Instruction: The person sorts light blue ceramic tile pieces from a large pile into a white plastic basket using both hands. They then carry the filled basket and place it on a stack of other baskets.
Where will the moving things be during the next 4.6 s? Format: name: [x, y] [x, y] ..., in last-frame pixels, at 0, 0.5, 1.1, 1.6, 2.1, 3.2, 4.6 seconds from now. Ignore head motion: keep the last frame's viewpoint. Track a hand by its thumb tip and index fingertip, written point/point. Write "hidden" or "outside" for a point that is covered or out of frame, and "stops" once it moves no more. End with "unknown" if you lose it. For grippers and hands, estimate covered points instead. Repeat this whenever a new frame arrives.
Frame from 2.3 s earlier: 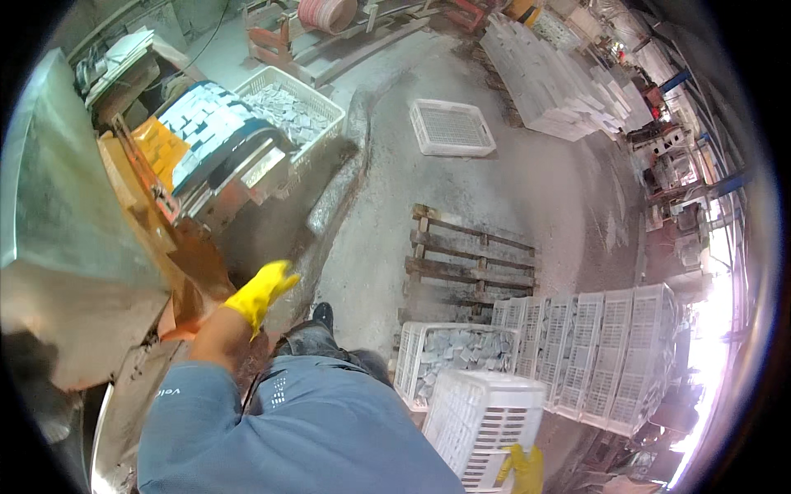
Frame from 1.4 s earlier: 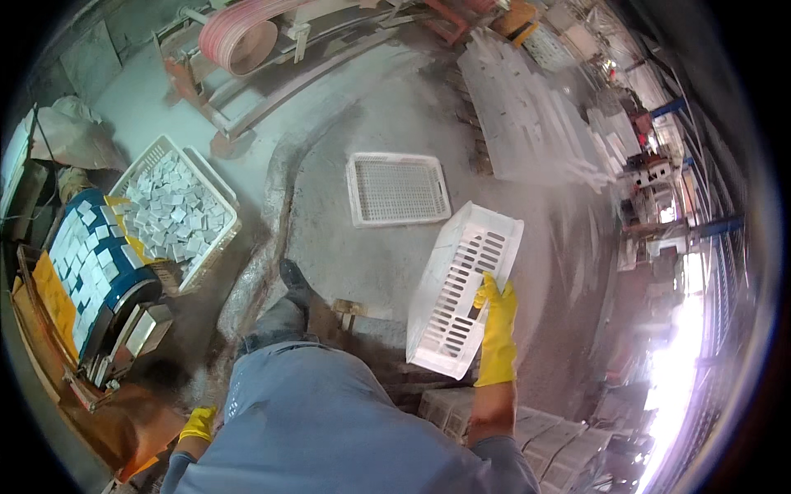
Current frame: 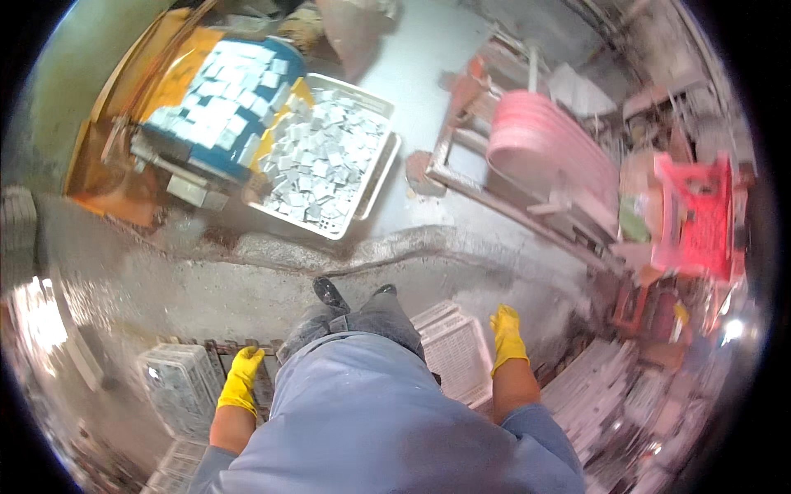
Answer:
yellow rectangular board: [281, 125] [281, 125] [281, 125] hidden hidden hidden [271, 84]
bunch of light blue tile pieces: [222, 95] [222, 95] [222, 95] [222, 95] [196, 96] [209, 93] hidden
left hand: [262, 348]/[256, 345] [249, 310]/[242, 309] [269, 293]/[253, 296] [185, 109]/[161, 117] [187, 103]/[162, 112] [166, 101]/[150, 103] [259, 169]/[227, 154]
right hand: [492, 307]/[493, 304] [450, 254]/[459, 244] [338, 76]/[332, 62] [210, 54]/[211, 46] [172, 53]/[167, 49] [182, 68]/[174, 64] [310, 36]/[302, 27]

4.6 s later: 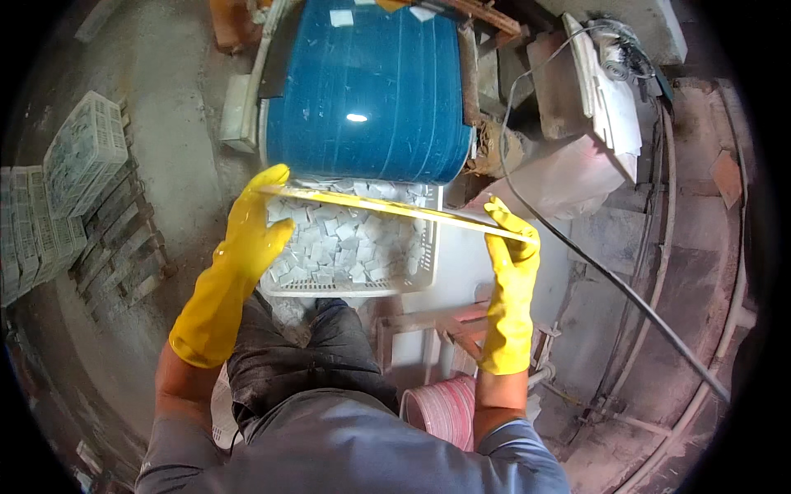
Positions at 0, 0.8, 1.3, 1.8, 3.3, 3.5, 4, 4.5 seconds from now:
white plastic basket filled with tile pieces: [350, 238] [350, 238] [350, 238] [350, 238] [350, 238] [350, 238] [343, 227] [331, 233]
yellow rectangular board: [395, 210] [487, 413] [447, 458] hidden hidden hidden hidden hidden
left hand: [280, 228]/[282, 176] [211, 261]/[209, 251] [212, 242]/[206, 231] [303, 84]/[297, 52] [268, 271]/[249, 261] [257, 280]/[239, 270] [251, 225]/[247, 238] [256, 224]/[254, 242]
right hand: [482, 235]/[495, 219] [478, 454]/[481, 448] [373, 439]/[380, 441] [450, 333]/[452, 330] [405, 309]/[426, 294] [414, 293]/[432, 278] [429, 226]/[434, 233] [433, 227]/[431, 235]

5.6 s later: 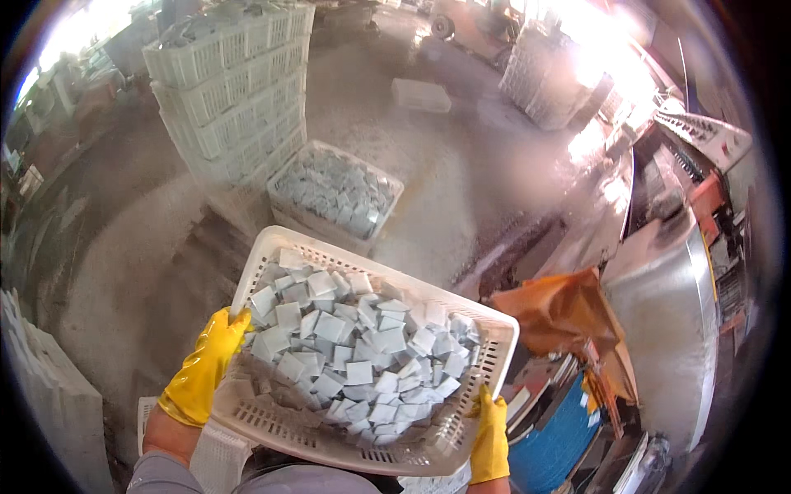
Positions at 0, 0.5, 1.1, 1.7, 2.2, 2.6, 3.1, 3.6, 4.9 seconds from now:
white plastic basket filled with tile pieces: [365, 350] [338, 343] [314, 284] [294, 257] [289, 281] [296, 278] [289, 277] [307, 246] [307, 246]
left hand: [248, 308]/[244, 315] [269, 297]/[263, 304] [235, 253]/[224, 250] [229, 326]/[210, 306] [262, 387]/[255, 389] [273, 384]/[263, 384] [299, 355]/[281, 358] [326, 463]/[316, 458] outside
right hand: [481, 381]/[476, 392] [476, 390]/[469, 404] [430, 352]/[425, 367] [368, 314]/[365, 327] [342, 313]/[341, 329] [350, 313]/[351, 331] [370, 305]/[366, 321] [368, 312]/[374, 319] [366, 341]/[379, 347]

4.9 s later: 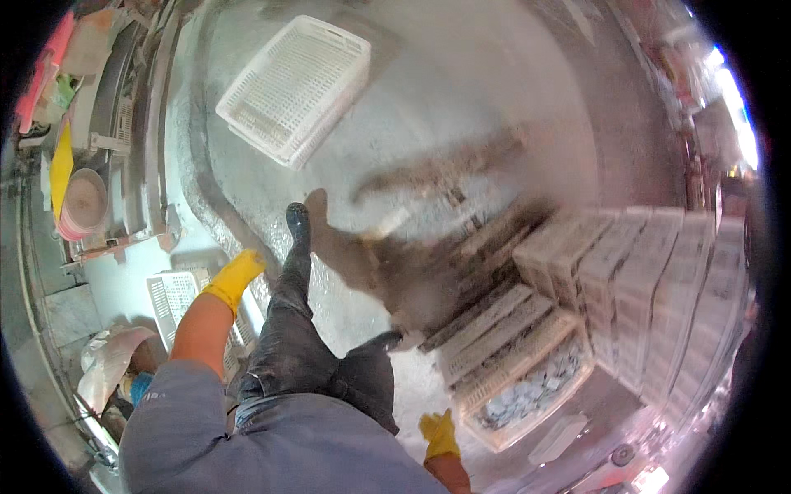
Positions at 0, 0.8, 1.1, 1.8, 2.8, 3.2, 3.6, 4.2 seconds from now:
empty white plastic basket: [293, 89] [294, 76] [261, 83] [194, 215] [182, 312] [175, 321] [170, 326] [170, 326]
left hand: [268, 260]/[262, 253] [296, 136]/[300, 142] [279, 158]/[282, 166] [211, 311]/[219, 330] [194, 410]/[193, 426] [200, 412]/[198, 427] [203, 415]/[204, 430] [193, 409]/[194, 425]
right hand: [449, 411]/[434, 411] [432, 220]/[440, 222] [328, 97]/[335, 109] [235, 170]/[237, 161] [201, 263]/[200, 257] [195, 272]/[197, 260] [96, 192]/[109, 179] [90, 181]/[80, 176]

